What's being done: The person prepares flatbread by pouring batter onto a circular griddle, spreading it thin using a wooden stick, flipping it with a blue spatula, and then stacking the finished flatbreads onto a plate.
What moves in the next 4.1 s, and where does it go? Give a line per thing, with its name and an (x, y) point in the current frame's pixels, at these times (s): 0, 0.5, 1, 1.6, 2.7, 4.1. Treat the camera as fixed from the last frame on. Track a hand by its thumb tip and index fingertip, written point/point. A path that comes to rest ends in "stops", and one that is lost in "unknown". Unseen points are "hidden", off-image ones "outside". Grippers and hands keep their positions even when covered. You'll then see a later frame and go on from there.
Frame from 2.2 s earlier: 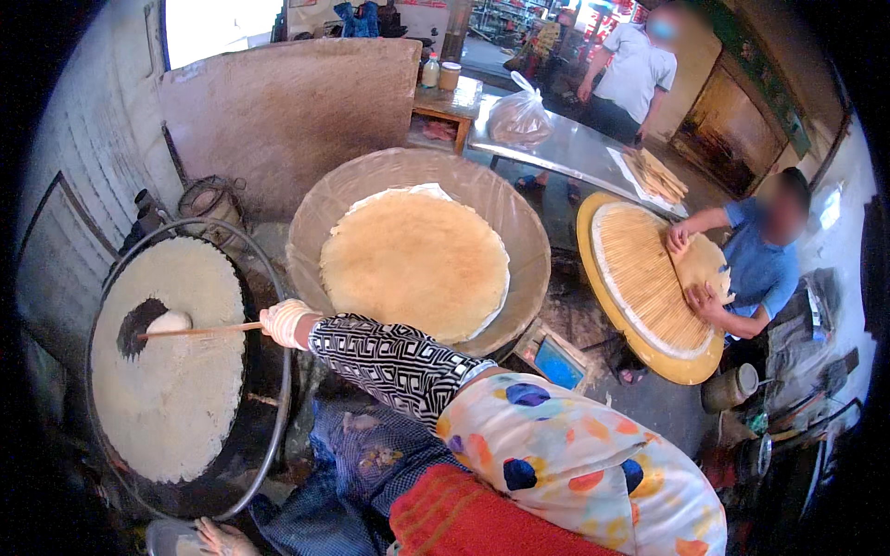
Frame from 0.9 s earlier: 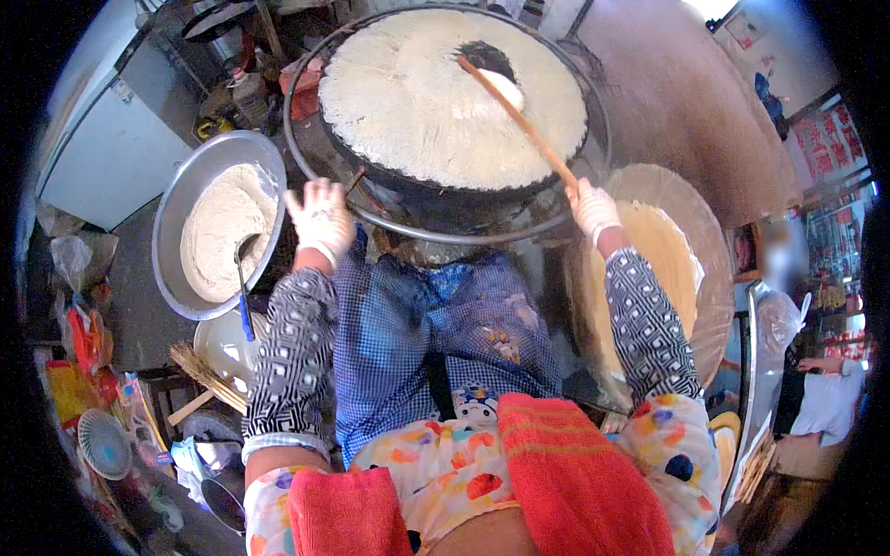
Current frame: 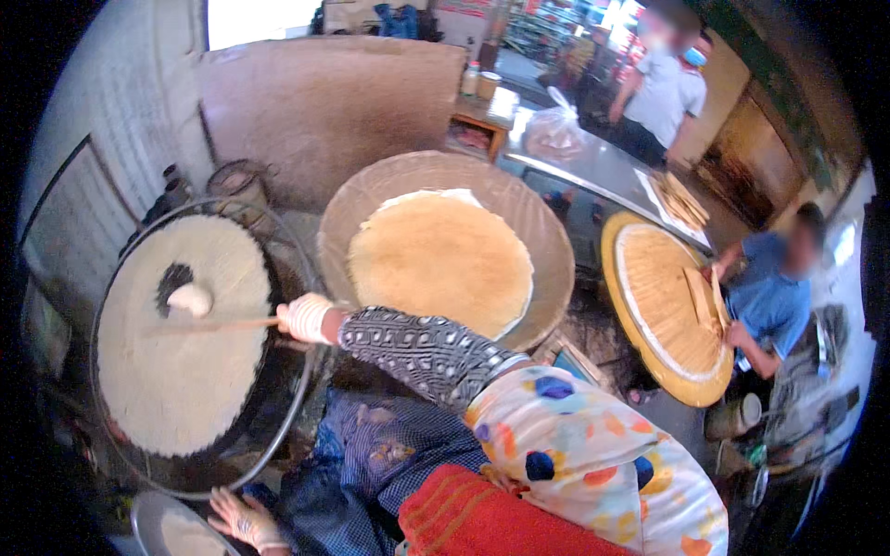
thin wooden spreading stick: (220, 325) (220, 318) (208, 309) (206, 306) (258, 297) (279, 358)
round rotating griddle with metal ring: (199, 345) (186, 338) (187, 340) (179, 341) (215, 348) (212, 347)
lump of white dough: (191, 299) (182, 299) (182, 296) (176, 292) (210, 297) (189, 322)
left hand: (245, 499)/(219, 491) (265, 473)/(237, 463) (234, 497)/(209, 485) (198, 479)/(178, 467) (221, 497)/(220, 495) (279, 551)/(256, 549)
right hand: (288, 326)/(293, 321) (269, 328)/(278, 321) (272, 319)/(279, 312) (279, 311)/(290, 303) (335, 293)/(341, 283) (302, 382)/(295, 366)

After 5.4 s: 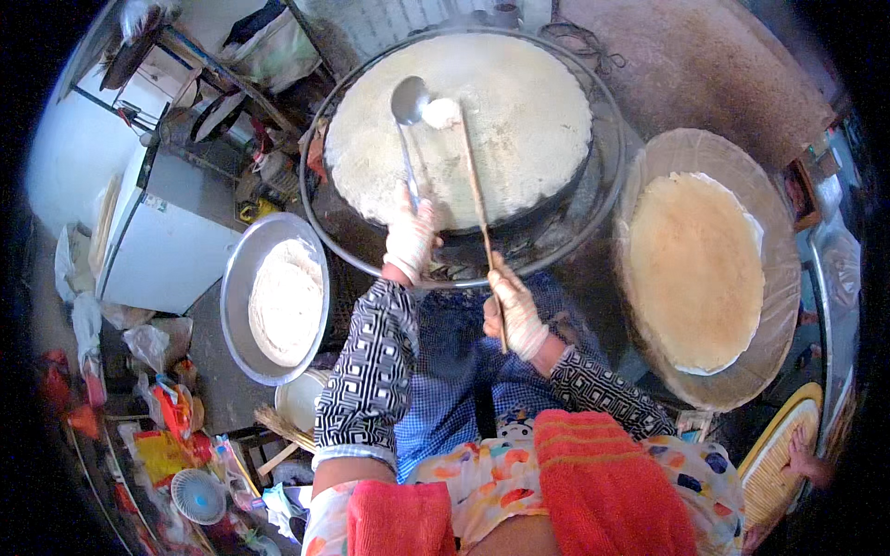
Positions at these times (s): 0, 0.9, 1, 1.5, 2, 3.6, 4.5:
thin wooden spreading stick: (480, 215) (427, 204) (446, 171) (389, 204) (510, 152) (481, 161) (474, 185)
metal ladle with blue handle: (407, 146) (302, 329) stops
left hand: (428, 205)/(402, 184) (306, 356)/(311, 357) (309, 353)/(315, 349) (319, 296)/(305, 282) (376, 272)/(372, 267) (405, 283)/(398, 262) (488, 289)/(473, 270)
right hand: (493, 276)/(491, 257) (507, 259)/(502, 233) (529, 226)/(521, 199) (432, 267)/(431, 241) (537, 232)/(538, 212) (540, 214)/(530, 203) (516, 256)/(517, 249)

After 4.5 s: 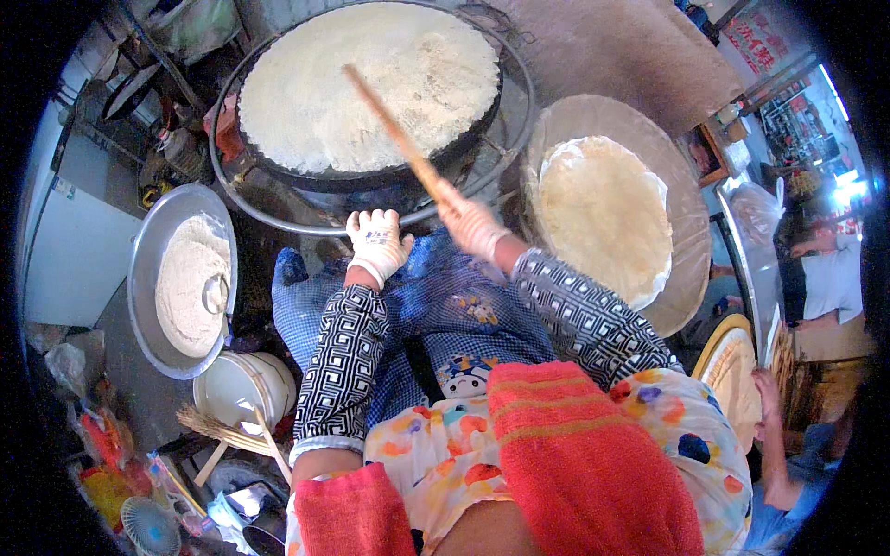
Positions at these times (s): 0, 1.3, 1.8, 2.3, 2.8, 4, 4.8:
thin wooden spreading stick: (399, 136) (421, 120) (259, 347) (262, 367) (267, 388) hidden hidden
long flat wooden scraper: (274, 448) (274, 448) (274, 448) (293, 404) (411, 350) (433, 179) (341, 224)
left hand: (413, 238)/(397, 220) (274, 216)/(275, 219) (451, 362)/(435, 341) (329, 405)/(308, 387) (446, 369)/(438, 321) (426, 177)/(406, 111) (306, 216)/(278, 163)
right hand: (441, 203)/(440, 198) (479, 194)/(473, 172) (365, 312)/(346, 303) (311, 412)/(291, 385) (555, 345)/(537, 320) (510, 324)/(512, 286) (435, 309)/(424, 271)

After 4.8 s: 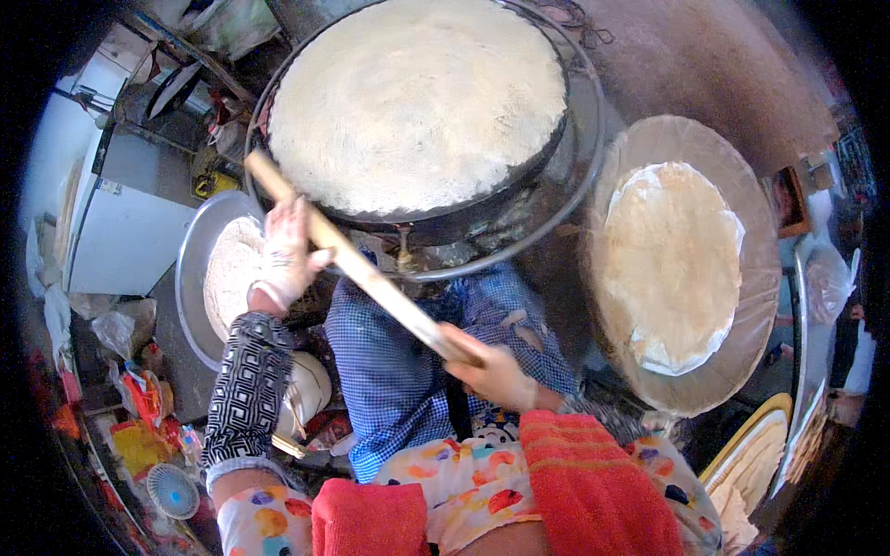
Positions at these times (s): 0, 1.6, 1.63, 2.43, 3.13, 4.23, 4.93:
long flat wooden scraper: (362, 271) (449, 130) (455, 123) (394, 238) (465, 177) (389, 234) (374, 240)
left hand: (332, 252)/(300, 197) (468, 297)/(459, 268) (472, 300)/(462, 266) (373, 213)/(358, 172) (454, 153)/(437, 119) (382, 206)/(364, 168) (392, 285)/(381, 265)
right hand: (451, 368)/(446, 327) (492, 343)/(482, 323) (507, 339)/(505, 316) (474, 348)/(465, 314) (509, 294)/(506, 266) (465, 352)/(459, 323) (436, 338)/(431, 300)

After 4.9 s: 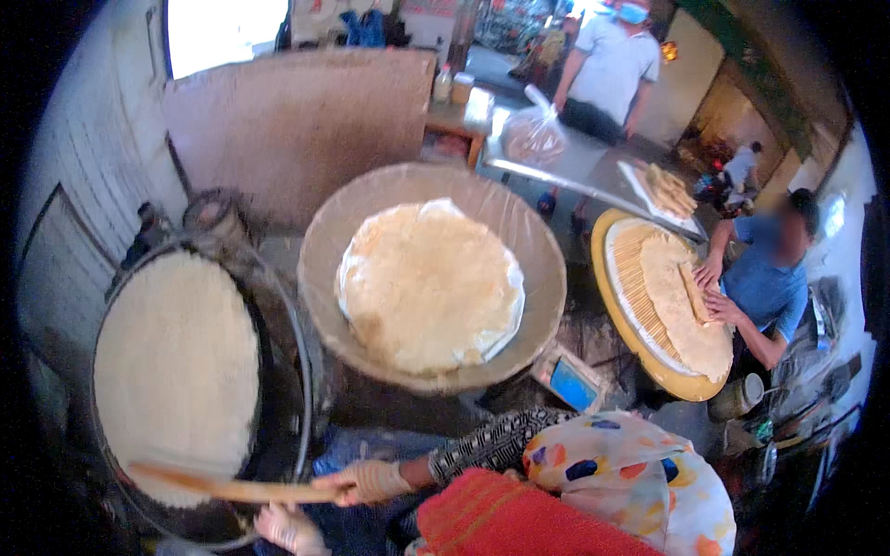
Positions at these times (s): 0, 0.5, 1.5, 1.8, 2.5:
long flat wooden scraper: (239, 489) (285, 394) (277, 385) (238, 440) (279, 298)
left hand: (295, 506)/(276, 501) (286, 410)/(241, 376) (263, 385)/(227, 354) (224, 437)/(188, 420) (275, 507)/(260, 505)
right hand: (341, 507)/(312, 490) (439, 461)/(421, 436) (383, 439)/(373, 425) (337, 458)/(324, 453) (364, 341)/(350, 318)

